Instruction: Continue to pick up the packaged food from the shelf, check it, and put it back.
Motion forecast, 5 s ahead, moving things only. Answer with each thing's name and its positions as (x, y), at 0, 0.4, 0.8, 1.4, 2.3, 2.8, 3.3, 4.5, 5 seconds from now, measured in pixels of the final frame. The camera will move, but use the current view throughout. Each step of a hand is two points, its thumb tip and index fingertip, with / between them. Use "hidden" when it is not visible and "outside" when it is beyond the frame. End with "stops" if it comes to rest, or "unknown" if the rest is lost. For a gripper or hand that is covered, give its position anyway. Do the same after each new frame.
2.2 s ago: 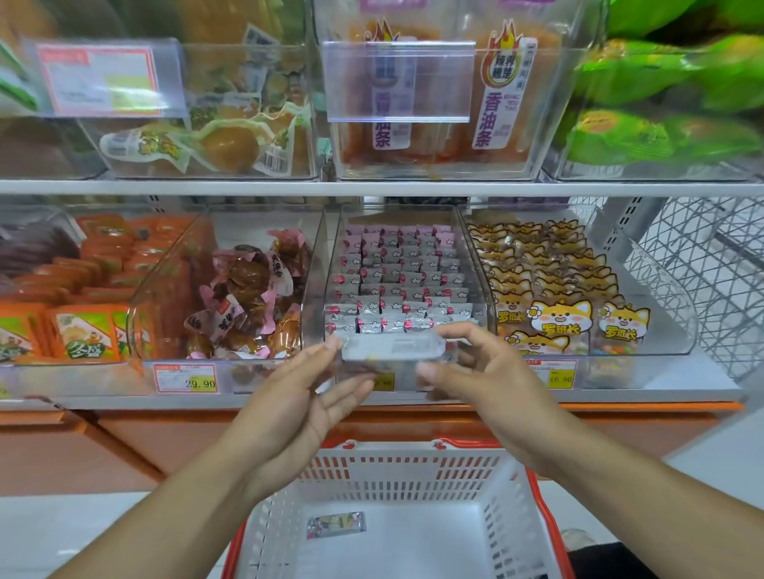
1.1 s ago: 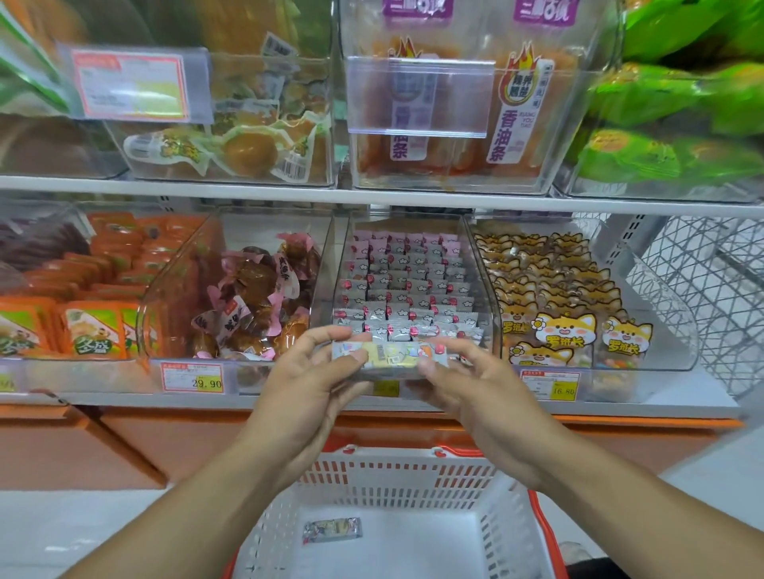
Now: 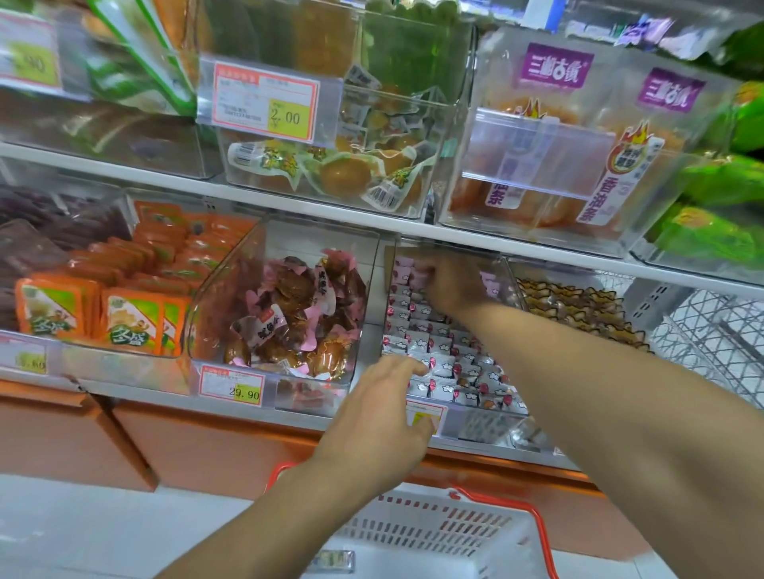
small silver snack packet: hidden (427, 273) (452, 329) (454, 403) (476, 408) (497, 417) (467, 411) (432, 274) hidden
left hand: (434, 405)/(428, 355) (433, 396)/(433, 355) (403, 345)/(394, 337) (397, 394)/(402, 397) (417, 415)/(414, 408) (458, 412)/(452, 416) (415, 410)/(424, 402) (445, 427)/(448, 370) (442, 425)/(446, 372)
right hand: (424, 281)/(415, 275) (443, 261)/(435, 264) (498, 320)/(488, 314) (529, 379)/(508, 388) (488, 446)/(507, 378) (508, 403)/(490, 413) (505, 389)/(476, 403) (442, 278)/(440, 255) (434, 293)/(433, 296)

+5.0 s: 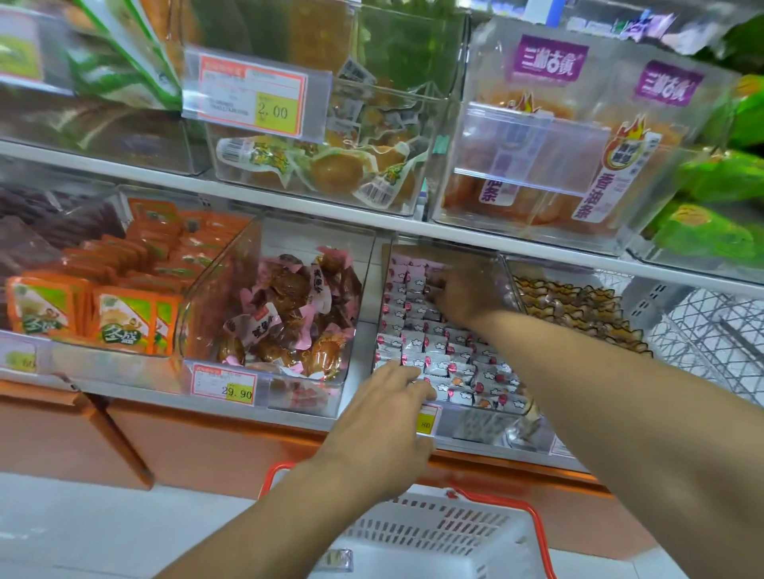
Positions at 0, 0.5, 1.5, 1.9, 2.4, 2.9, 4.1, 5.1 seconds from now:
small silver snack packet: hidden (459, 260) (471, 378) (489, 395) (490, 393) (472, 382) (475, 367) hidden
left hand: (436, 425)/(441, 372) (436, 401)/(435, 349) (423, 389)/(413, 376) (434, 391)/(422, 374) (468, 419)/(444, 394) (421, 388)/(418, 399) (445, 379)/(439, 366) (444, 423)/(442, 363)
right hand: (431, 292)/(429, 294) (493, 255)/(489, 257) (521, 378)/(506, 369) (499, 419)/(496, 380) (518, 380)/(485, 405) (521, 375)/(501, 372) (497, 368)/(489, 351) (451, 299)/(433, 290)

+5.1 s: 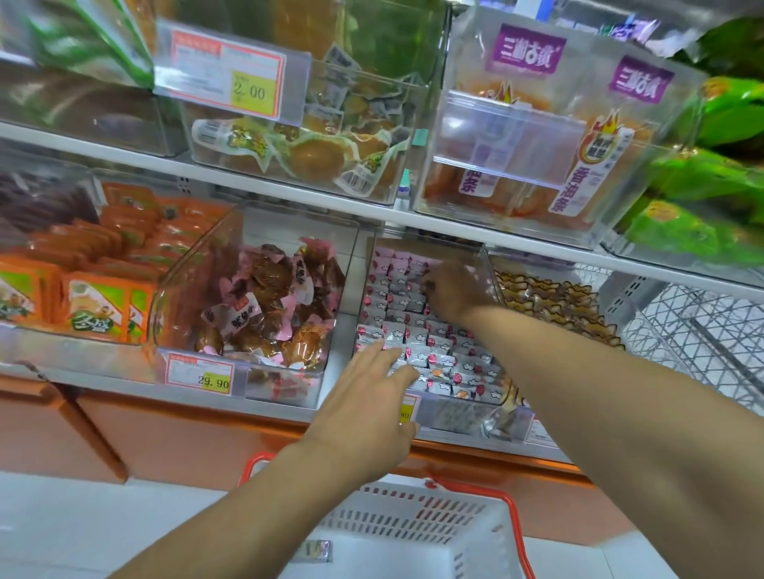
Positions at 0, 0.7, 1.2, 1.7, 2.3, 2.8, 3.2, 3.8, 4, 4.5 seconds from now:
small silver snack packet: hidden (440, 265) (417, 288) (415, 295) (422, 254) (427, 296) (426, 264) (428, 266) (431, 262) (426, 266)
left hand: (422, 412)/(422, 354) (424, 405)/(421, 351) (428, 405)/(421, 351) (429, 407)/(421, 354) (427, 397)/(420, 338) (429, 389)/(413, 323) (428, 394)/(420, 337) (425, 330)/(420, 321) (425, 319)/(419, 287) (435, 313)/(422, 288)
right hand: (433, 292)/(416, 283) (472, 249)/(465, 258) (418, 291)/(412, 283) (407, 314)/(407, 267) (423, 257)/(424, 255) (400, 293)/(398, 284) (419, 278)/(428, 252) (430, 264)/(433, 254) (436, 267)/(437, 252) (426, 267)/(430, 246)

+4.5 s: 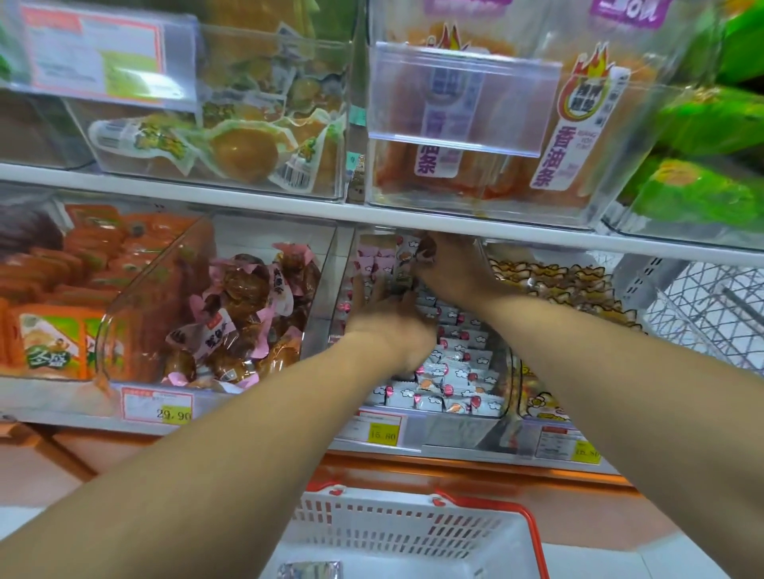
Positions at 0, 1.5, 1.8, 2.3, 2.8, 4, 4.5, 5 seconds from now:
small silver snack packet: hidden (432, 378) (421, 390) (416, 381) (426, 414) (429, 390) (455, 283) hidden
left hand: (423, 315)/(410, 287) (367, 356)/(376, 362) (354, 394)/(365, 380) (349, 385)/(357, 374) (360, 398)/(373, 381) (393, 415)/(389, 388) (427, 410)/(407, 339) (425, 418)/(405, 351)
right hand: (411, 263)/(414, 240) (490, 376)/(488, 371) (487, 393)/(465, 385) (473, 395)/(479, 339) (447, 424)/(445, 386) (480, 380)/(450, 381) (465, 291)/(478, 269) (451, 288)/(428, 274)

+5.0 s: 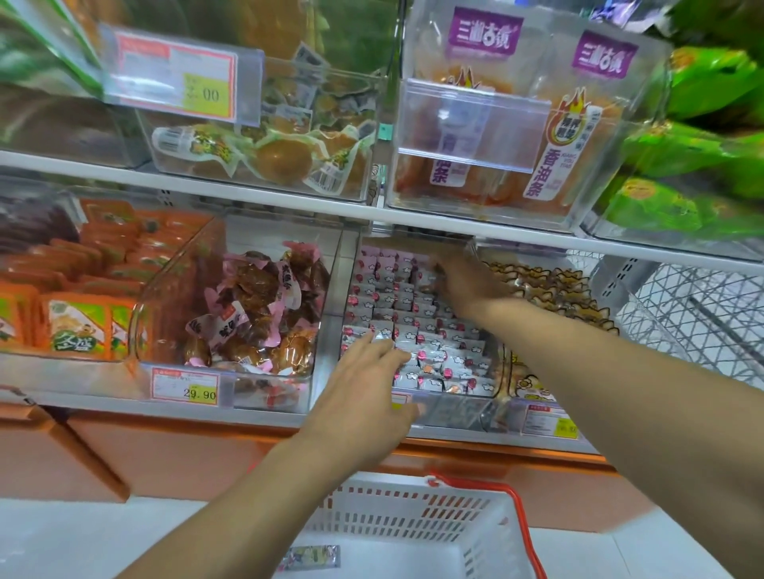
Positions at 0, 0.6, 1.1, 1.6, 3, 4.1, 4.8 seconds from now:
small silver snack packet: hidden hidden (465, 277) (418, 359) (426, 377) (416, 368) (425, 364)
left hand: (429, 396)/(410, 339) (426, 403)/(413, 344) (415, 347)/(408, 320) (362, 361)/(372, 365) (402, 386)/(397, 354) (354, 368)/(368, 383) (376, 367)/(376, 353)
right hand: (448, 286)/(428, 272) (454, 279)/(447, 285) (505, 272)/(502, 275) (472, 353)/(464, 356) (458, 377)/(450, 358) (468, 362)/(464, 366) (475, 368)/(462, 353)

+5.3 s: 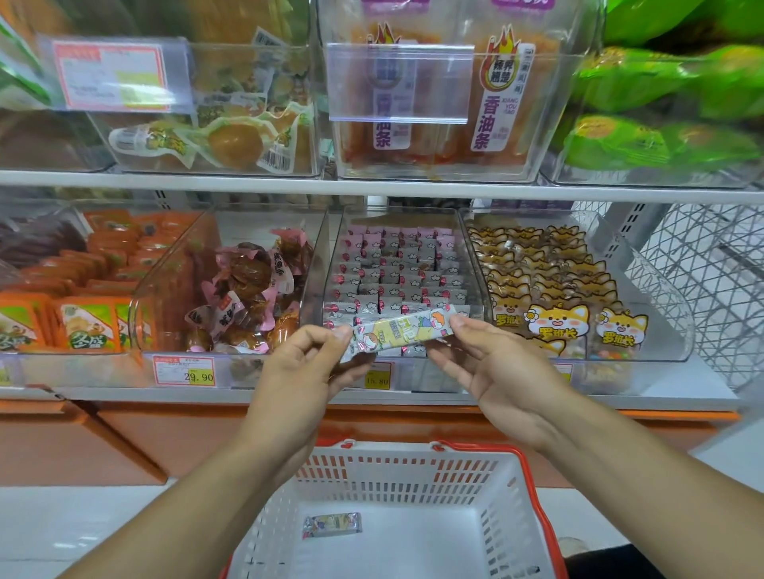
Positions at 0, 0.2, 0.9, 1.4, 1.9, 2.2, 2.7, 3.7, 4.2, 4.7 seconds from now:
small silver snack packet: (400, 331) (403, 326) (438, 227) (440, 225) hidden hidden hidden hidden hidden hidden
small silver snack packet: hidden hidden hidden hidden hidden hidden (419, 293) (399, 331) stops
left hand: (345, 327)/(348, 350) (354, 326)/(352, 345) (445, 276)/(437, 288) (451, 275)/(445, 264) (458, 285)/(436, 271) (449, 290)/(427, 274) (368, 292)/(372, 287) (341, 344)/(330, 335) (338, 342)/(328, 328) (362, 348)/(356, 320)
right hand: (449, 322)/(442, 322) (438, 314)/(431, 311) (449, 227)/(454, 214) (445, 229)/(449, 215) (457, 248)/(457, 244) (448, 231)/(453, 241) (474, 298)/(456, 291) (455, 328)/(445, 329) (432, 356)/(433, 307) (432, 334)/(422, 344)

